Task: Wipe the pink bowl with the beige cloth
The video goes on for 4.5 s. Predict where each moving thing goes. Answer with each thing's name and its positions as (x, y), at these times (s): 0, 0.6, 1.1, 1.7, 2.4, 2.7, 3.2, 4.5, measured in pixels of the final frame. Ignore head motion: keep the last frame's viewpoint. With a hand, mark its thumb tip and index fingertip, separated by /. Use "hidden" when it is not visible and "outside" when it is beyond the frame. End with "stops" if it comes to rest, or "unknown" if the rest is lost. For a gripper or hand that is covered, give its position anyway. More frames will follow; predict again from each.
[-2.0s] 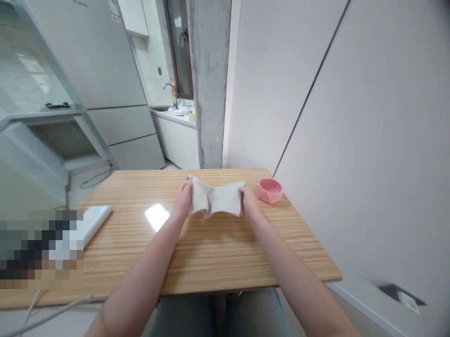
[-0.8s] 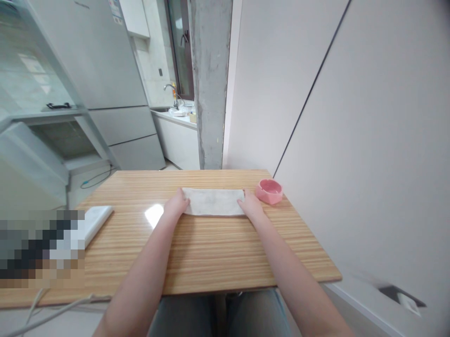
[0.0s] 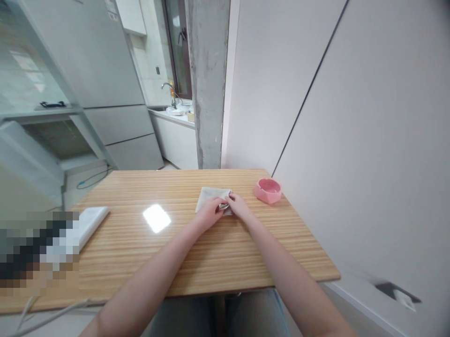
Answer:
beige cloth: (214, 199) (265, 226) (282, 226) (282, 226) (282, 226) (282, 226) (282, 226) (212, 235)
pink bowl: (268, 191) (268, 191) (268, 191) (268, 191) (234, 186) (211, 190) (141, 190) (136, 195)
left hand: (221, 211)/(228, 205) (216, 202)/(216, 207) (216, 214)/(219, 214) (217, 214)/(221, 211) (218, 208)/(221, 189) (211, 206)/(209, 202) (153, 197)/(146, 194) (194, 217)/(191, 206)
right hand: (226, 197)/(223, 200) (282, 222)/(272, 216) (224, 212)/(215, 197) (225, 206)/(219, 193) (231, 197)/(232, 196) (212, 203)/(212, 196) (222, 203)/(220, 204) (208, 214)/(206, 209)

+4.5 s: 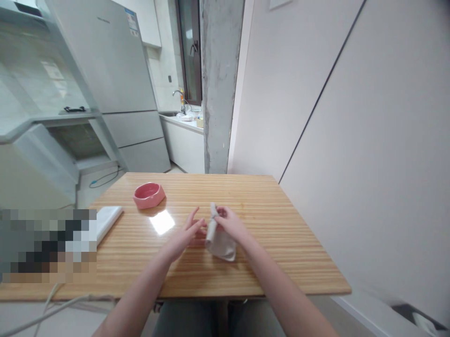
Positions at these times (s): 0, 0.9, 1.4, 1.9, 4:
beige cloth: (220, 239) (141, 228) (136, 231) (136, 231) (139, 228)
pink bowl: (149, 196) (149, 196) (149, 196) (149, 196) (223, 209)
left hand: (203, 220)/(200, 209) (129, 230)/(129, 228) (225, 211)/(229, 209) (225, 213)/(230, 209) (131, 227)/(125, 224)
right hand: (216, 218)/(214, 212) (231, 209)/(228, 208) (227, 211)/(218, 199) (227, 212)/(218, 203) (230, 199)/(227, 196)

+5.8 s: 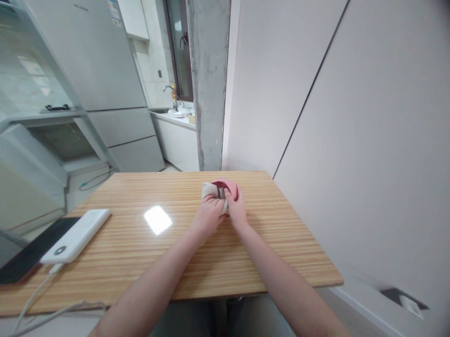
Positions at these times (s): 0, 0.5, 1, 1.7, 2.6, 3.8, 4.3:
right hand: (225, 190)/(232, 184) (228, 190)/(229, 187) (225, 191)/(228, 188) (225, 190)/(228, 191) (227, 192)/(229, 188) (229, 186)/(223, 191) (222, 193)/(229, 185)

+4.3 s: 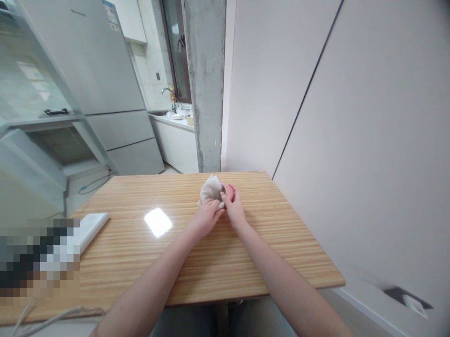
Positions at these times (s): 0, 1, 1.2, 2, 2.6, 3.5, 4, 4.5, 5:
beige cloth: (212, 192) (215, 196) (214, 195) (218, 205) (199, 190) (211, 196) stops
pink bowl: (226, 195) (226, 197) (225, 195) (230, 205) (218, 206) (222, 198) (227, 201) (225, 197) (225, 197)
left hand: (223, 209)/(222, 210) (212, 213)/(219, 202) (217, 212)/(225, 205) (223, 221)/(228, 223) (193, 192)/(195, 184) (224, 210)/(223, 210) (218, 212)/(228, 196) (211, 211)/(220, 205) (213, 209)/(219, 200)

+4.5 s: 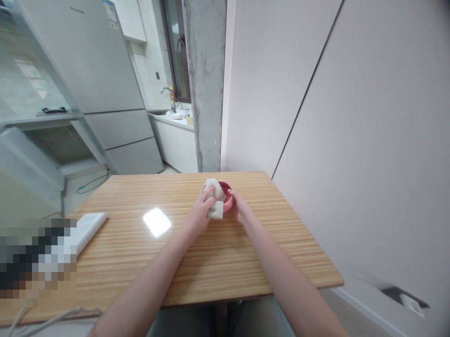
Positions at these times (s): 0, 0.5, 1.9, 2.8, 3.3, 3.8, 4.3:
left hand: (211, 211)/(220, 205) (212, 209)/(219, 200) (210, 209)/(217, 205) (212, 210)/(221, 203) (210, 209)/(220, 202) (213, 211)/(221, 210) (217, 209)/(225, 197)

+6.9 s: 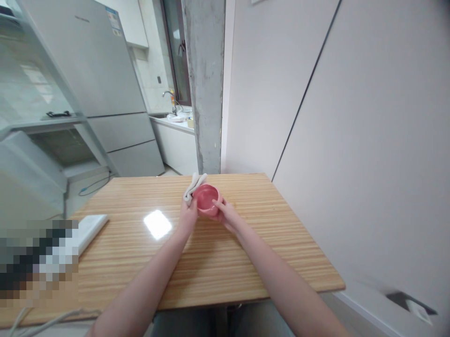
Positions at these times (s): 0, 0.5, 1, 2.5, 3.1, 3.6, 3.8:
beige cloth: (194, 186) (197, 187) (202, 186) (206, 186) (203, 187) (194, 187) (200, 187)
pink bowl: (207, 201) (210, 199) (210, 205) (217, 201) (213, 203) (206, 203) (210, 204)

